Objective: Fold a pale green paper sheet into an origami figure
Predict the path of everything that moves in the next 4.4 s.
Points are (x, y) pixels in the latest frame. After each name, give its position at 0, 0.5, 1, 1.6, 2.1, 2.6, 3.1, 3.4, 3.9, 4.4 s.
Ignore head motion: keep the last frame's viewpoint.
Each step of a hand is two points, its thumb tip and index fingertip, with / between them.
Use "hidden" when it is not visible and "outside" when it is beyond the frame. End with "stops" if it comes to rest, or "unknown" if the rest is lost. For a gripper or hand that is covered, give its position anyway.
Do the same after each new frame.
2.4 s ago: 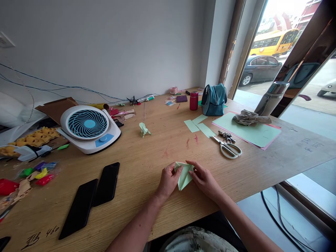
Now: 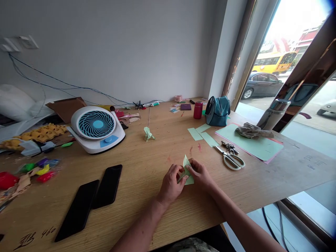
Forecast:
pale green folded origami paper: (186, 172) (183, 179) (185, 184) (186, 186) (185, 186) (185, 188) (186, 191) (186, 192) (185, 190) (183, 191)
left hand: (184, 176)/(184, 174) (184, 170)/(184, 168) (186, 176)/(192, 170) (187, 183)/(193, 175) (189, 183)/(194, 177) (189, 182)/(194, 181) (188, 178)/(195, 184) (184, 171)/(193, 187) (187, 177)/(195, 185) (182, 171)/(196, 184)
right hand: (185, 165)/(187, 170) (183, 170)/(186, 172) (185, 172)/(184, 173) (186, 173)/(185, 176) (187, 171)/(188, 174) stops

